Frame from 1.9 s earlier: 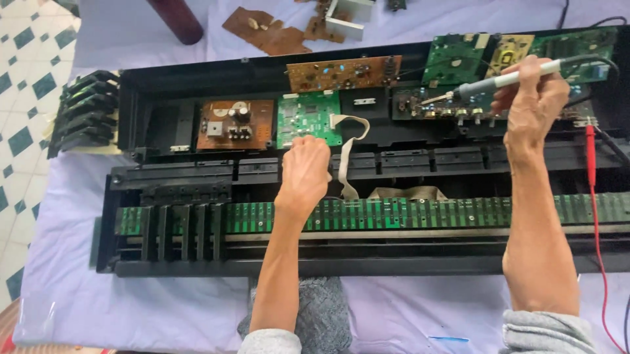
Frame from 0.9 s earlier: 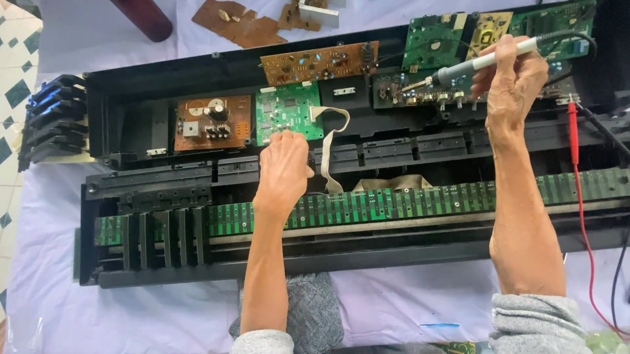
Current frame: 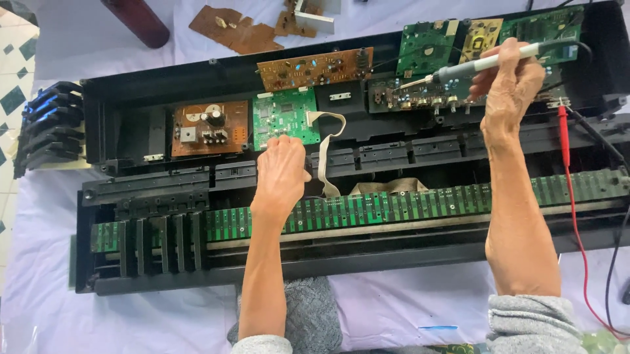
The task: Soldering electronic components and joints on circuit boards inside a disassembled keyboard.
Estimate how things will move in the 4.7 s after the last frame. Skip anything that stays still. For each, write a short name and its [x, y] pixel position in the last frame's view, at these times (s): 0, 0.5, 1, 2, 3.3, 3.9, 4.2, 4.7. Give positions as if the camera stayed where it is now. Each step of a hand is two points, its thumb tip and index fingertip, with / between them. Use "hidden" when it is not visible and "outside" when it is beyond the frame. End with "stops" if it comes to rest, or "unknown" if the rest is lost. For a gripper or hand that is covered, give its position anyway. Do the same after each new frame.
white and grey soldering iron: [479, 65] [473, 64] [604, 39] [524, 33] [581, 30] [537, 31] [530, 32] [477, 44]
right hand: [511, 40]/[485, 58] [502, 41]/[479, 59] outside/[617, 31] [561, 23]/[535, 24] [624, 23]/[594, 22] [573, 22]/[551, 24] [566, 24]/[543, 25] [507, 31]/[491, 31]

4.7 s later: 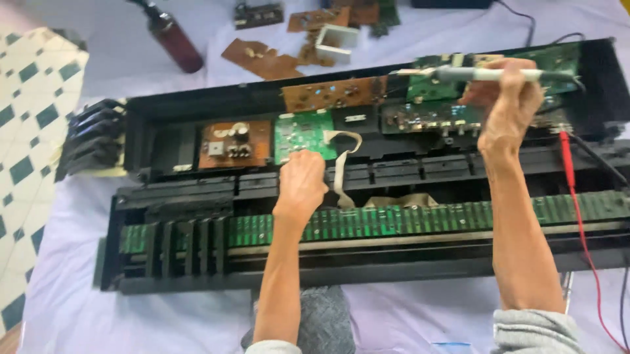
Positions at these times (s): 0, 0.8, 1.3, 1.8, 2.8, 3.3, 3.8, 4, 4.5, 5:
white and grey soldering iron: [480, 75] [419, 81] [416, 86] [416, 88] [415, 90] [416, 89] [420, 89] [411, 94] [407, 96] [408, 98]
right hand: [506, 64]/[492, 64] [436, 71]/[425, 74] [433, 76]/[425, 79] [432, 77]/[425, 81] [432, 79]/[424, 84] [433, 80]/[426, 84] [437, 79]/[429, 84] [422, 85]/[418, 88] stops

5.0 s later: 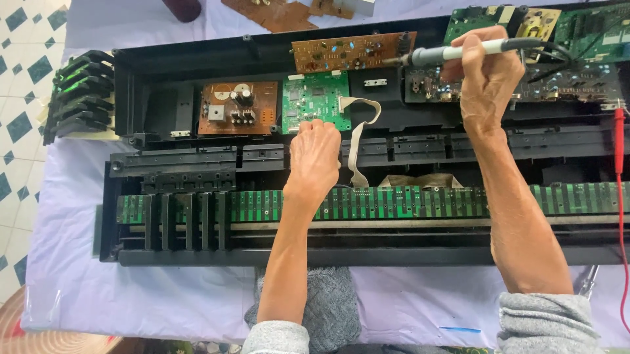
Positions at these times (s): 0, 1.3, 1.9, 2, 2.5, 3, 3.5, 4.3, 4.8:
white and grey soldering iron: [450, 53] [427, 57] [428, 58] [426, 57] [452, 40] [460, 36] [465, 45] [478, 40] [470, 42]
left hand: [327, 159]/[327, 146] [328, 159]/[328, 146] [327, 158]/[328, 145] [327, 158]/[328, 145] [340, 153]/[336, 136] [339, 155]/[325, 145] [321, 158]/[320, 147] stops
right hand: [469, 39]/[460, 44] [437, 52]/[430, 48] [440, 50]/[434, 48] [440, 50]/[433, 49] [456, 40]/[447, 35] [462, 36]/[453, 34] [477, 29]/[468, 39] [503, 21]/[491, 32] [491, 25]/[480, 34]

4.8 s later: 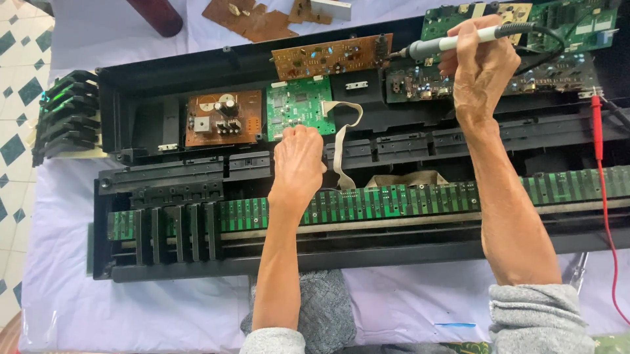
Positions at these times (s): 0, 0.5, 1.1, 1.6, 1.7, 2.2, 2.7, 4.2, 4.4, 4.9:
white and grey soldering iron: [447, 43] [439, 48] [424, 59] [415, 67] [416, 66] [418, 63] [435, 52] [420, 60] [418, 61] [432, 55]
right hand: [465, 27]/[456, 36] [451, 33]/[445, 43] [431, 51]/[428, 55] [417, 61]/[415, 62] [418, 61]/[415, 62] [423, 57]/[421, 58] [449, 38]/[445, 44] [425, 52]/[424, 56] [424, 53]/[422, 59] [446, 40]/[442, 47]

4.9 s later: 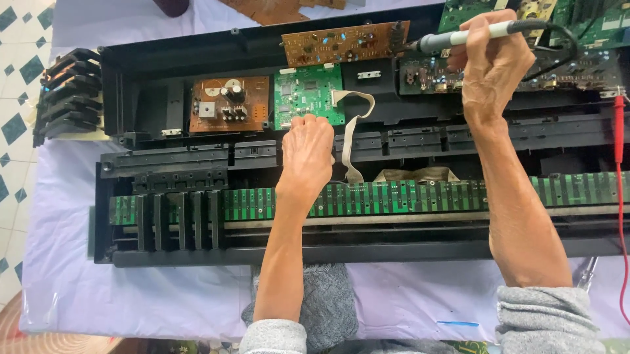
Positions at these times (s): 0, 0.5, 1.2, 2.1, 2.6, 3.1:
white and grey soldering iron: [458, 37] [432, 48] [446, 42] [468, 34] stops
right hand: [476, 20]/[469, 29] [438, 41]/[437, 44] [457, 30]/[453, 38] [488, 17]/[482, 24] stops

